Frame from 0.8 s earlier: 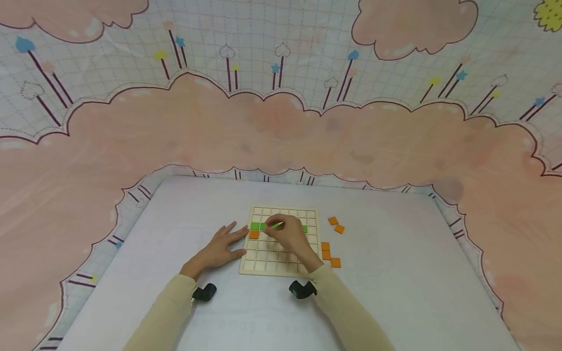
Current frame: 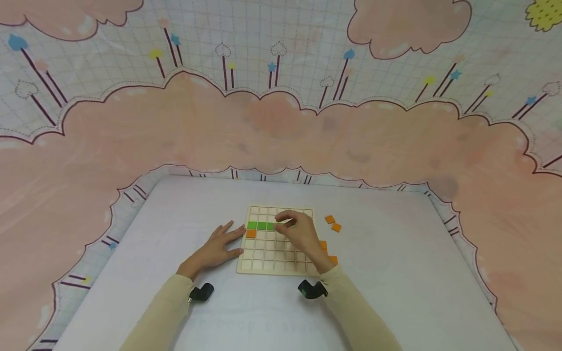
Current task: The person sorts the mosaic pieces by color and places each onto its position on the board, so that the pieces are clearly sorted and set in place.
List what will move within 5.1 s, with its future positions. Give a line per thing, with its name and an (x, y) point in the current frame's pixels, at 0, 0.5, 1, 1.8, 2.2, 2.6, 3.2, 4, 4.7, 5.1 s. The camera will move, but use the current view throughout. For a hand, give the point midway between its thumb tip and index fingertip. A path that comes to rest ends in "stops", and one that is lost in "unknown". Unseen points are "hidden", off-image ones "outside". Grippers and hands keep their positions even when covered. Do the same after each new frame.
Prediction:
orange square mosaic tile: (334, 259) (334, 259) (334, 259) (334, 259) (334, 259) (332, 261) (334, 259) (319, 245) (300, 238) (288, 237)
right hand: (269, 223) (287, 225) (308, 229) (328, 246) (329, 256) (330, 259) (332, 258) (316, 243) (298, 237) (285, 235)

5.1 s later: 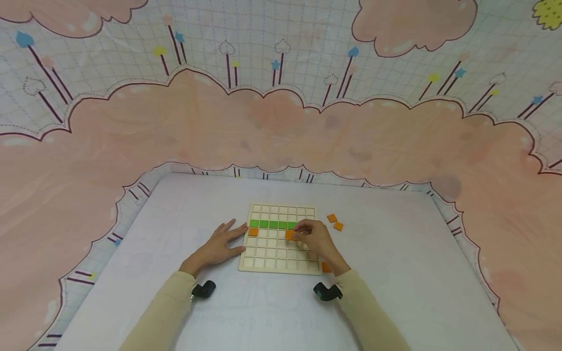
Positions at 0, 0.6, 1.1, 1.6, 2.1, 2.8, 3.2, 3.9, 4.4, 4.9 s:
orange square mosaic tile: (290, 235) (274, 233) (266, 231) stops
right hand: (287, 233) (271, 230) (264, 229) (259, 228) (260, 229) (260, 229) (261, 228) (275, 228) (290, 230) (308, 237)

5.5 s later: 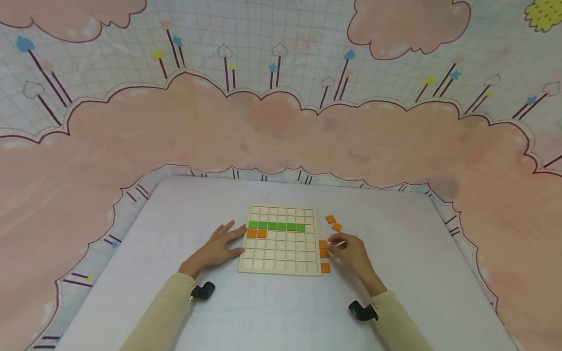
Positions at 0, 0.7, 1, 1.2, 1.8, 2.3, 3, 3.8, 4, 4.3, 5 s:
orange square mosaic tile: (324, 253) (324, 253) (324, 253) (323, 254) (325, 254) (328, 252) (315, 243) (295, 236) (292, 235) (287, 233) (277, 231)
right hand: (323, 245) (323, 253) (321, 255) (321, 255) (323, 255) (325, 250) (313, 241) (293, 235) (289, 233) (284, 232) (275, 229)

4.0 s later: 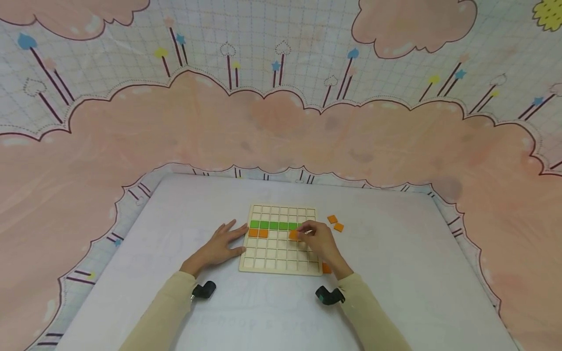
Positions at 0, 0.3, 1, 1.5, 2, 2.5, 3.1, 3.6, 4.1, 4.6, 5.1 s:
orange square mosaic tile: (294, 235) (289, 233) (279, 231) (274, 232) stops
right hand: (291, 233) (286, 231) (276, 229) (272, 229) (271, 232) (270, 231) (271, 229) (282, 228) (299, 232) (318, 236) (323, 239)

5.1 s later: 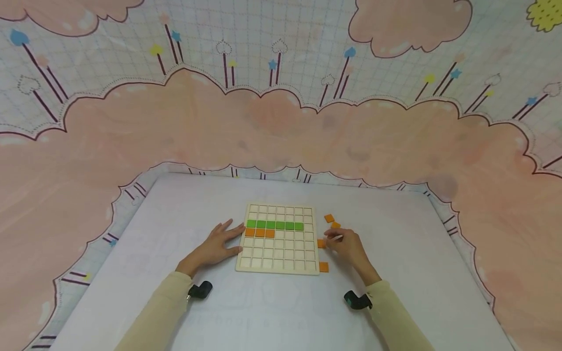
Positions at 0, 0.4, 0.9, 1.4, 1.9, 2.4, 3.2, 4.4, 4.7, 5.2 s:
orange square mosaic tile: (321, 244) (321, 244) (322, 244) (323, 244) (323, 240) (316, 237) (298, 235) (281, 233) stops
right hand: (320, 238) (317, 241) (318, 245) (320, 244) (320, 239) (312, 236) (294, 234) (278, 230) stops

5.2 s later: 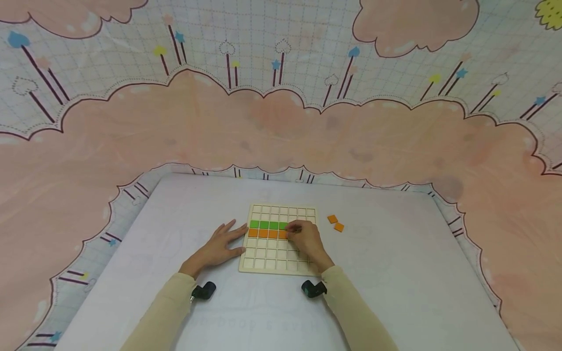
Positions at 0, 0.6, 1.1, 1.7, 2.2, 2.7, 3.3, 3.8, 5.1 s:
orange square mosaic tile: (327, 269) (327, 269) (327, 269) (327, 269) (327, 269) (327, 268) (327, 268) (329, 267) (321, 245)
right hand: (280, 232) (285, 229) (301, 235) (315, 250) (323, 260) (325, 265) (324, 269) (327, 267) (318, 243)

